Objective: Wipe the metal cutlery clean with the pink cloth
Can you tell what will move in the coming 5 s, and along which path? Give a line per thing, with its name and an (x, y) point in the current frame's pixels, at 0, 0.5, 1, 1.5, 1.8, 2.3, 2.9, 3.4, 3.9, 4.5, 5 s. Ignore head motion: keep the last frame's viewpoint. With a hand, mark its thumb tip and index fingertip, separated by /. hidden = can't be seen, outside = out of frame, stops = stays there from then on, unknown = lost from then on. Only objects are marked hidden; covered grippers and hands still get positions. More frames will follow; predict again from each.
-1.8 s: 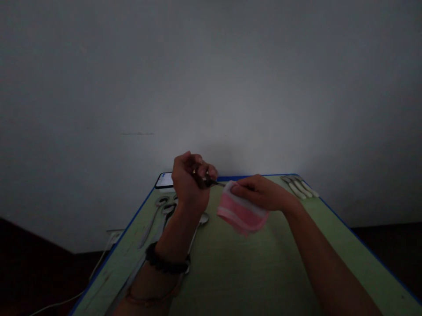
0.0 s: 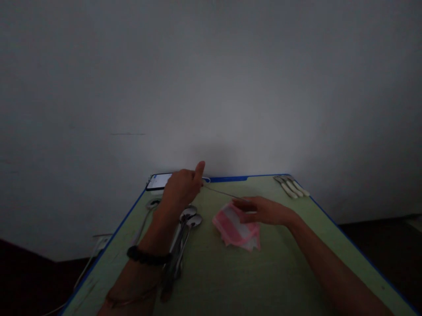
pink and white striped cloth: (237, 227) (243, 228) (243, 228) (243, 228) (243, 228) (243, 228) (243, 228) (243, 228) (232, 231) (248, 203) (245, 211)
long metal spoon: (219, 191) (270, 193) (277, 192) (278, 189) (277, 187) (278, 188) (280, 189) stops
long metal spoon: (183, 246) (183, 246) (183, 246) (183, 246) (183, 246) (183, 246) (183, 246) (183, 247) (184, 248) (222, 232) (216, 229)
left hand: (206, 166)/(202, 189) (246, 203)/(240, 187) unknown
right hand: (242, 223)/(232, 208) (273, 198)/(267, 189) (276, 193)/(275, 191) (277, 189)/(279, 190) (279, 186)/(279, 189) (279, 186)/(280, 189) (279, 187)/(281, 190) (248, 200)/(247, 199) (222, 222)/(225, 215) (252, 191)/(246, 192) (249, 197)/(243, 195)

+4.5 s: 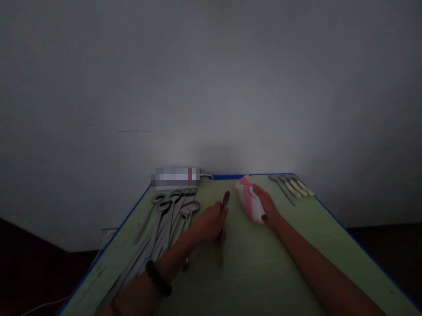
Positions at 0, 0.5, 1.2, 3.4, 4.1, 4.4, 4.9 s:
pink and white striped cloth: (250, 199) (247, 207) (237, 200) (236, 200) (238, 201) (233, 202) (249, 196)
long metal spoon: (224, 226) (217, 224) (219, 224) (227, 221) (233, 220) (231, 219) (235, 215)
left hand: (227, 208)/(226, 214) (220, 206)/(221, 212) (225, 211)/(228, 216) (233, 219)/(234, 223) (234, 225)/(236, 234) (234, 226)/(235, 233) (231, 222)/(231, 233)
right hand: (254, 187)/(248, 188) (251, 193)/(245, 191) (255, 194)/(248, 188) (242, 195)/(240, 187) (248, 191)/(239, 194) (245, 192)/(237, 197) (250, 191)/(244, 191)

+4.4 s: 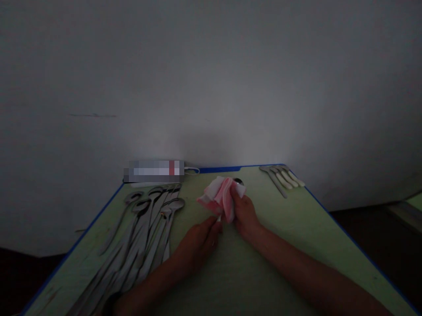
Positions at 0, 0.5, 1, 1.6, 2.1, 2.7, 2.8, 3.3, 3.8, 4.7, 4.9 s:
pink and white striped cloth: (222, 197) (238, 191) (221, 194) (230, 183) (224, 188) (225, 191) (222, 195) (238, 216) (246, 240) (269, 219) (263, 218)
long metal spoon: (220, 217) (223, 211) (221, 214) (221, 208) (220, 209) (221, 211) (220, 212) (247, 207) (247, 223) (240, 209) (239, 207)
left hand: (221, 227)/(223, 233) (218, 223)/(218, 235) (219, 222)/(219, 231) (217, 219)/(216, 233) (217, 216)/(217, 230) (218, 220)/(215, 234) (218, 219)/(217, 233) (211, 212)/(210, 226) (217, 223)/(217, 234) (212, 215)/(214, 227) (214, 217)/(215, 226)
right hand: (234, 188)/(225, 193) (239, 188)/(232, 188) (234, 188)/(225, 197) (242, 174)/(236, 181) (238, 181)/(229, 187) (237, 182)/(229, 189) (236, 184)/(227, 190) (228, 207)/(227, 211) (233, 229)/(243, 233) (251, 211)/(261, 217) (249, 212)/(255, 216)

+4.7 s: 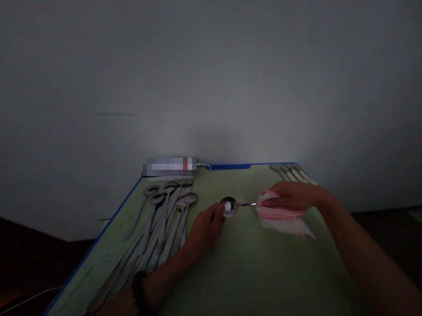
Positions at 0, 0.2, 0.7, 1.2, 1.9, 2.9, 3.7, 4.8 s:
pink and white striped cloth: (282, 215) (276, 214) (281, 202) (275, 219) (276, 217) (265, 238) (256, 243) (277, 217)
long metal spoon: (253, 205) (252, 202) (253, 196) (254, 212) (253, 210) (246, 225) (241, 226) (245, 211)
left hand: (226, 208)/(228, 220) (228, 211)/(229, 219) (224, 206)/(235, 215) (238, 226)/(236, 207) (237, 220)/(235, 205) (242, 232)/(237, 230) (236, 227)/(235, 238) (227, 207)/(225, 229)
right hand: (264, 206)/(273, 213) (262, 207)/(267, 212) (272, 197)/(274, 200) (262, 215)/(271, 216) (263, 215)/(266, 214) (249, 230)/(256, 231) (242, 233)/(243, 237) (265, 209)/(260, 216)

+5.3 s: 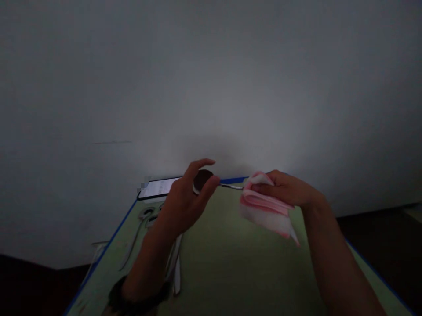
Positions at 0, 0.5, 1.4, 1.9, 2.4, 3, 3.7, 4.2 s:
pink and white striped cloth: (266, 207) (254, 227) (245, 226) (254, 211) (247, 216) (244, 215) (250, 213) (250, 220)
long metal spoon: (233, 186) (231, 206) (228, 206) (218, 203) (221, 207) (203, 197) (276, 182) (279, 187)
left hand: (218, 184)/(214, 169) (237, 226)/(224, 209) (227, 207)/(213, 218) (208, 197)/(194, 211) (218, 200)/(208, 219) (198, 187)/(182, 211) (249, 222)/(253, 215) (250, 230)/(254, 225)
right hand: (255, 192)/(250, 200) (239, 216)/(239, 220) (231, 215)/(231, 217) (242, 205)/(239, 209) (235, 208)/(233, 211) (235, 209)/(230, 179) (277, 179)/(278, 180) (277, 186)/(279, 187)

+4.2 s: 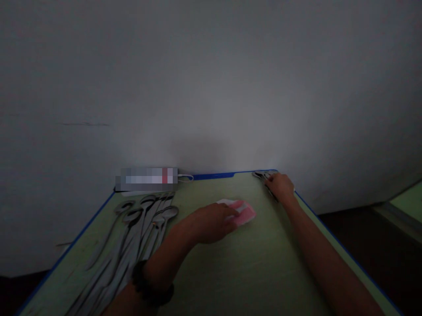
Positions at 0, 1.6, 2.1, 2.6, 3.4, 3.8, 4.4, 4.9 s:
pink and white striped cloth: (239, 212) (220, 217) (222, 213) (221, 213) (224, 165) (214, 188) (212, 194) (211, 216)
long metal spoon: (269, 182) (263, 189) stops
long metal spoon: hidden hidden (153, 260) (150, 250) (177, 189) (184, 192) (184, 201) (182, 206)
left hand: (239, 223)/(243, 218) (183, 213)/(179, 216) (168, 232)/(162, 230) (165, 232)/(169, 224) (186, 194)/(192, 192) (184, 198)/(186, 206) (184, 204)/(177, 219) (185, 209)/(175, 223)
right hand: (267, 182)/(269, 182) (224, 233)/(220, 215) (216, 205)/(217, 196) (219, 209)/(219, 197) (226, 159)/(224, 156) (212, 173)/(210, 181) (210, 191)/(210, 191) (205, 216)/(208, 212)

